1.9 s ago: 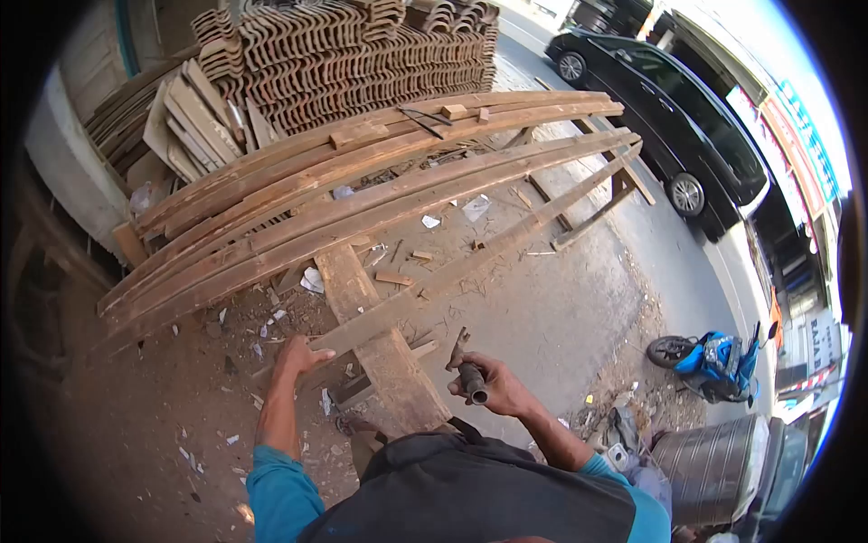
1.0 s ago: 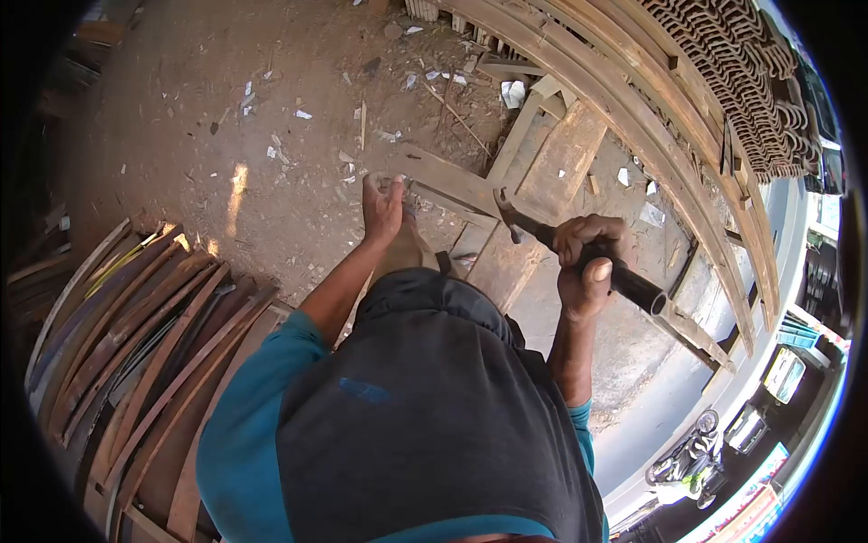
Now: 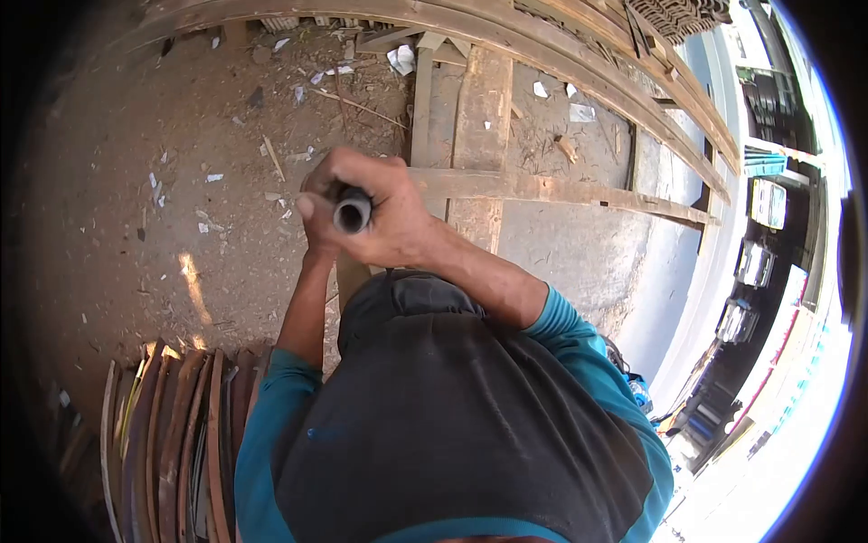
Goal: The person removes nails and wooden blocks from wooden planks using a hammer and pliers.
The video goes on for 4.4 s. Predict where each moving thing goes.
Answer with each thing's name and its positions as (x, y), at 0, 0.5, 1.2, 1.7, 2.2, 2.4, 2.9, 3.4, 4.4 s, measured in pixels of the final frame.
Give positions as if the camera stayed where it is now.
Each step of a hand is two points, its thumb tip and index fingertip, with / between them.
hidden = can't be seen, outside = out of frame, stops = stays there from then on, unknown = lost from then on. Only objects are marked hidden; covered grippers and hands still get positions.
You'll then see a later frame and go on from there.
claw hammer with dark pipe handle: (353, 212) (466, 179) (488, 203) (516, 175) (614, 278) (622, 285) (638, 302) (664, 321) (721, 217)
long wooden plank: (542, 189) (596, 201) (628, 220) (636, 218) (642, 214) (656, 216) (637, 208) (622, 206) (652, 198)
left hand: (354, 192)/(349, 168) (356, 186)/(357, 173) (369, 190)/(363, 174) (386, 157)/(389, 149) (498, 179)/(499, 173) (576, 186)/(587, 159) (549, 198)/(545, 161) (550, 197)/(547, 165) (627, 207)/(628, 184)
right hand: (312, 203)/(332, 202) (435, 175)/(432, 160) (470, 195)/(469, 198) (603, 160)/(579, 167) (616, 252)/(601, 265) (629, 263)/(614, 276) (645, 287)/(632, 295) (689, 316)/(678, 319) (730, 212)/(723, 217)

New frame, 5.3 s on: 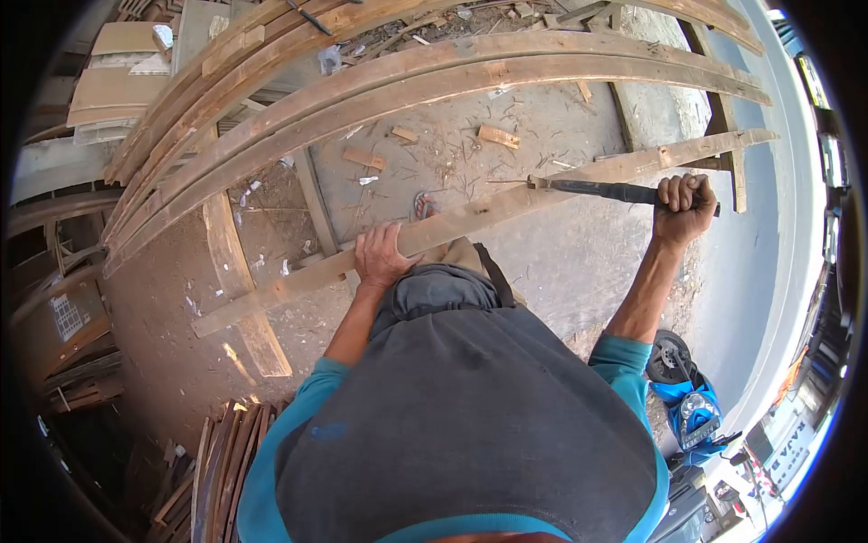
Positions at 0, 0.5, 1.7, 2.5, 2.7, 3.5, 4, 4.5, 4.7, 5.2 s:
claw hammer with dark pipe handle: (617, 191) (612, 187) (534, 162) (512, 183) (573, 163) (658, 200) (653, 208) (694, 217) (711, 224) (698, 224)
long wooden plank: (468, 217) (463, 187) (459, 193) (499, 179) (463, 192) (534, 172) (534, 172) (571, 164) (562, 168) (504, 199)
left hand: (421, 252)/(398, 224) (432, 188)/(415, 145) (440, 220)/(424, 188) (443, 210)/(429, 191) (445, 210)/(426, 187) (518, 179)/(534, 146) (512, 179)/(503, 125) (571, 189)/(556, 154) (545, 187)/(540, 160) (550, 206)/(547, 172)
right hand: (709, 179)/(693, 186) (722, 201)/(701, 197) (557, 121)/(554, 149) (530, 126)/(540, 150) (623, 122)/(605, 134) (724, 203)/(714, 189) (683, 187)/(668, 189) (718, 202)/(705, 207) (729, 204)/(719, 210) (742, 200)/(729, 207)

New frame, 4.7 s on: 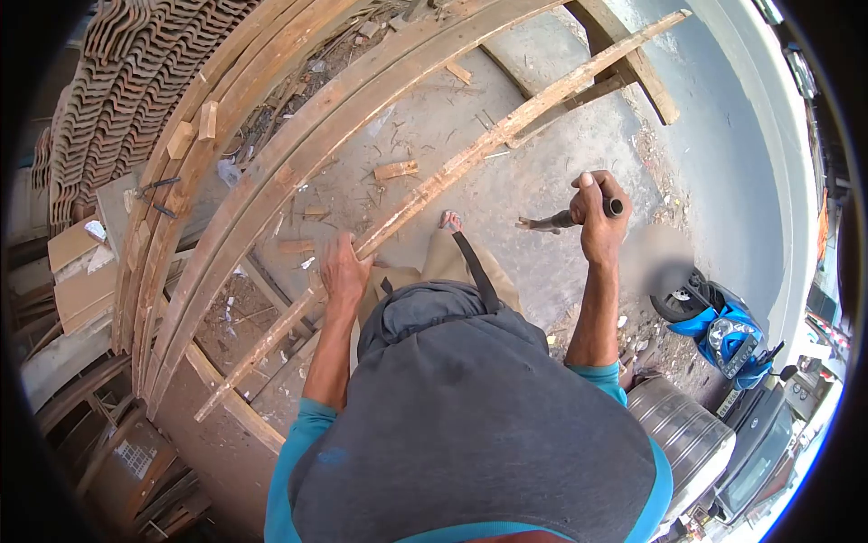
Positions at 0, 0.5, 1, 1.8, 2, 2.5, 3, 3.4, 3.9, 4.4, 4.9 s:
claw hammer with dark pipe handle: (563, 219) (544, 227) (467, 272) (487, 232) (478, 199) (332, 239) (192, 415) (185, 439) (188, 396) (185, 444) (163, 406)
long wooden plank: (400, 217) (355, 280) (340, 285) (281, 324) stops
small wooden block: (208, 121) (208, 121) (208, 121) (208, 121) (207, 120) (204, 176) (231, 379) stops
left hand: (373, 259)/(353, 240) (389, 271)/(362, 249) (379, 273)/(360, 254) (247, 156)/(215, 155) (215, 125)/(190, 134) (202, 194)/(193, 195) (236, 386)/(228, 394) (238, 385)/(231, 392) (235, 387)/(230, 393) (238, 386)/(233, 392) (236, 385)/(244, 382)
right hand: (584, 173)/(576, 188) (594, 164)/(580, 183) (484, 210)/(491, 227) (492, 155)/(494, 179) (463, 111)/(474, 143) (299, 209)/(345, 201) (155, 411)/(166, 398) (163, 444)/(173, 430) (154, 412)/(157, 397) (162, 447)/(167, 438) (141, 392)/(155, 389)

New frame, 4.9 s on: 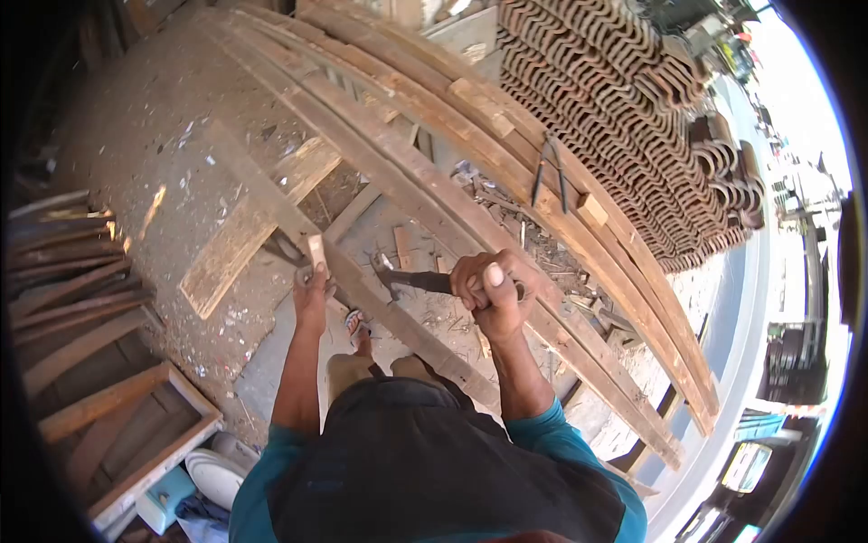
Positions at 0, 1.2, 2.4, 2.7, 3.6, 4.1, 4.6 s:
claw hammer with dark pipe handle: (434, 282) (471, 347) (478, 362) (460, 362) (245, 227) (247, 160) (261, 196)
long wooden plank: (400, 323) (400, 323) (400, 323) (456, 367) (408, 317) (408, 304) (386, 304)
small wooden block: (316, 252) (355, 301) (337, 303) (352, 322) (372, 315) hidden hidden
left hand: (321, 265)/(317, 266) (352, 315)/(353, 297) (330, 281)/(337, 287) (357, 301)/(361, 304) (363, 291)/(365, 294) (364, 293)/(356, 294) (348, 322)/(334, 317)
right hand: (496, 268)/(483, 290) (484, 319)/(481, 336) (467, 341)/(464, 355) (443, 344)/(447, 352) (207, 210)/(234, 217) (208, 163)/(225, 166) (218, 187)/(240, 187)

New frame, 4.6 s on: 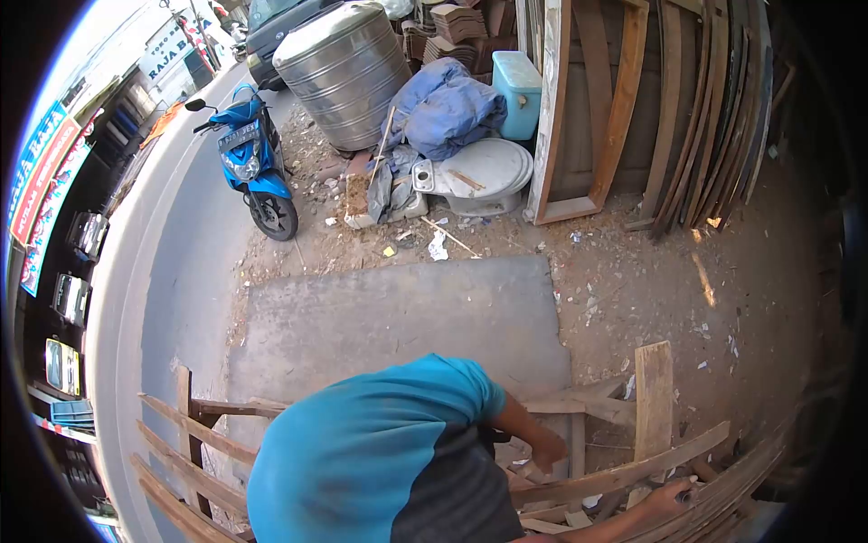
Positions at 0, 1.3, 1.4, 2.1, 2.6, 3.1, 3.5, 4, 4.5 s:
claw hammer with dark pipe handle: (665, 497) (665, 475) (668, 474) (654, 513) (650, 473) (680, 503) (673, 508) (670, 518) (674, 495)
long wooden plank: (522, 497) (541, 496) (544, 496) (550, 498) (558, 498) (554, 503) stops
small wooden block: hidden hidden hidden (537, 483) (541, 483) (546, 483) (545, 483) (599, 480) (608, 478)
left hand: (541, 473)/(550, 458) (549, 501)/(549, 480) (550, 501)/(547, 482) (552, 500)/(552, 494) (552, 496)/(546, 490) (556, 502)/(547, 496) (558, 499)/(550, 491) (591, 480)/(600, 472) (598, 483)/(615, 475)
right hand: (696, 476)/(682, 483) (713, 446)/(700, 456) (715, 448)/(702, 458) (689, 527)/(672, 532) (649, 433)/(652, 448) (697, 488)/(682, 500) (711, 503)/(695, 506) (702, 511)/(683, 517) (721, 485)/(699, 492)

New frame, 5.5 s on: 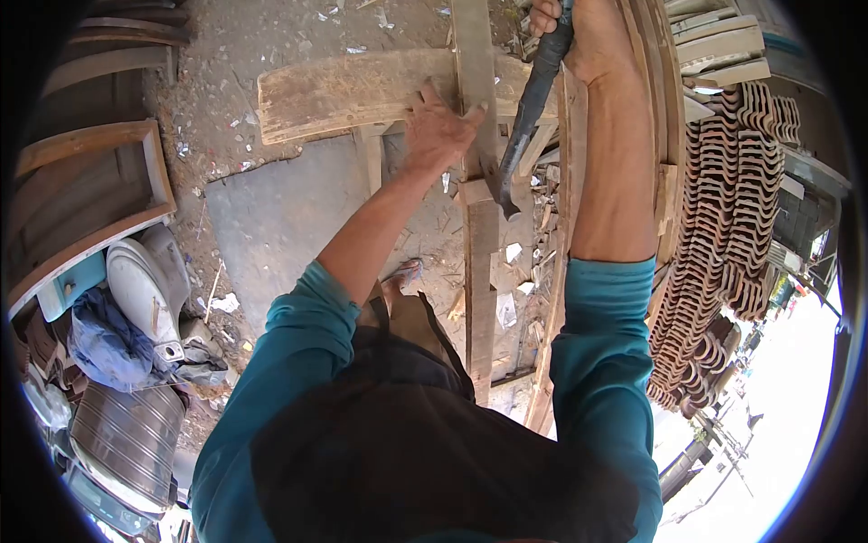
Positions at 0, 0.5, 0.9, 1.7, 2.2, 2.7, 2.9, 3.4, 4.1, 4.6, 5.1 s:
claw hammer with dark pipe handle: (536, 92) (555, 118) (563, 144) (636, 416) (592, 458) (524, 506) (494, 513) (474, 542) (512, 514) (517, 513) (492, 530)
long wooden plank: (480, 292) (491, 289) (495, 291) (410, 284) stops
small wooden block: (476, 191) (476, 191) (476, 191) (496, 207) (498, 323) (509, 399) (503, 380) (472, 419) (496, 418) (496, 399) (505, 407)
left hand: (483, 115)/(438, 80) (499, 72)/(471, 25) (493, 72)/(477, 27) (500, 233)/(522, 201) (524, 324)/(525, 319) (534, 406)/(527, 405) (524, 389)/(511, 386) (474, 435)/(474, 425) (495, 432)/(505, 421) (491, 414)/(503, 403) (501, 419)/(511, 407)
right hand: outside outside/(576, 3) outside/(597, 26) (644, 446)/(631, 434) (603, 502)/(588, 495) (525, 512)/(509, 516) (499, 513)/(483, 516) outside (521, 520)/(513, 517) (528, 510)/(520, 511) (501, 531)/(494, 529)

